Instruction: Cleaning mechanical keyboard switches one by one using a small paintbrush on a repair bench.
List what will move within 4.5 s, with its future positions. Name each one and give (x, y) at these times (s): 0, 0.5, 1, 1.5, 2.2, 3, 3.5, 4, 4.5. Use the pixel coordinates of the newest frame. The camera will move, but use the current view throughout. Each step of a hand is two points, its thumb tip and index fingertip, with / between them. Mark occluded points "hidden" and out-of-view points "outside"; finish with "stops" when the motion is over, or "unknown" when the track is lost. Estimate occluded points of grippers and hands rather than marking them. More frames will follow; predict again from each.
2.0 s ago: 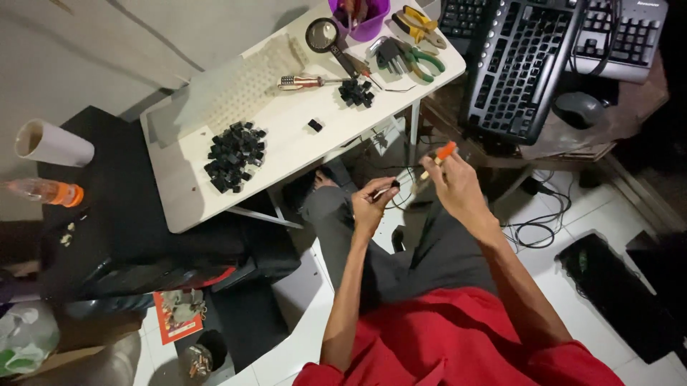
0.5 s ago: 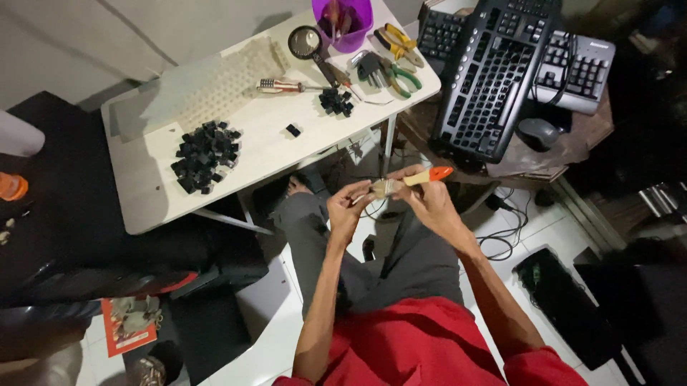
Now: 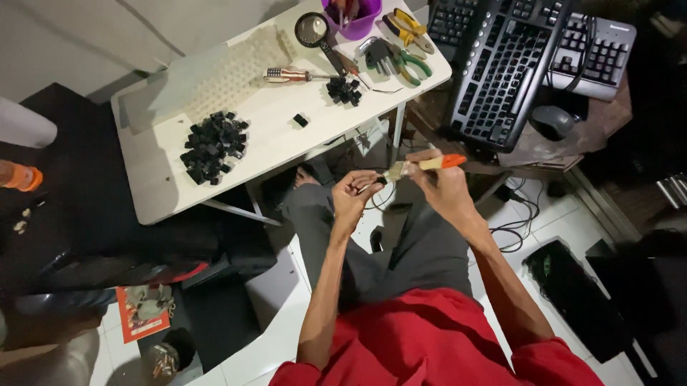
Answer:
paintbrush with orange-tipped handle: (425, 165) (423, 166) (445, 159) (432, 153) (413, 157) (412, 152) (412, 150) (424, 148) (418, 149)
small black keycap: (381, 180) (387, 168) (382, 162) (377, 156) (373, 157) (372, 154) (371, 151) stops
left hand: (385, 183)/(374, 168) (389, 171)/(381, 158) (383, 165)/(375, 152) (378, 160)/(370, 146) (373, 158)/(365, 142) (372, 156)/(366, 140) (370, 154)/(366, 139) (365, 151)/(360, 136) (368, 154)/(359, 137)
right hand: (410, 167)/(413, 164) (404, 169)/(408, 164) (424, 154)/(422, 148) (416, 152)/(416, 139) (407, 161)/(407, 153) (403, 158)/(401, 148) (401, 158)/(399, 150) (410, 153)/(407, 142) (403, 149)/(401, 139)

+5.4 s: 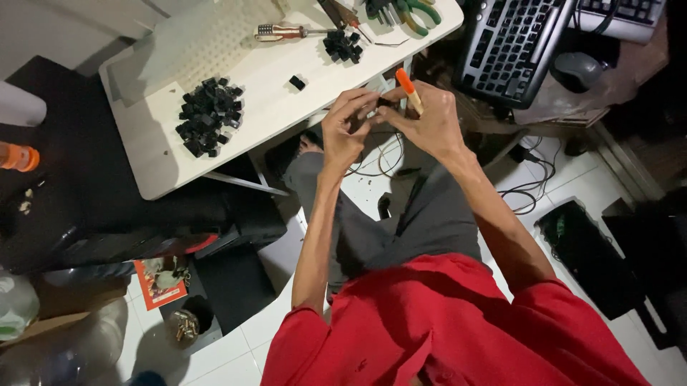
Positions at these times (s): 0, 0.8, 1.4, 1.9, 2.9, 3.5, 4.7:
paintbrush with orange-tipped handle: (415, 100) (444, 90) (446, 90) (441, 106) (436, 105) (435, 100) (422, 114)
small black keycap: (382, 104) (373, 98) (379, 103) (380, 99) (372, 103) (370, 106) (319, 89)
left hand: (379, 112)/(380, 94) (373, 106)/(370, 91) (376, 109)/(377, 95) (377, 107)/(377, 93) (369, 109)/(369, 95) (368, 111)/(369, 97) (324, 93)/(319, 86)
right hand: (382, 108)/(388, 96) (434, 76)/(416, 90) (429, 80)/(410, 88) (419, 98)/(413, 100) (409, 103)/(407, 95) (411, 95)/(405, 99) (412, 115)/(405, 123)

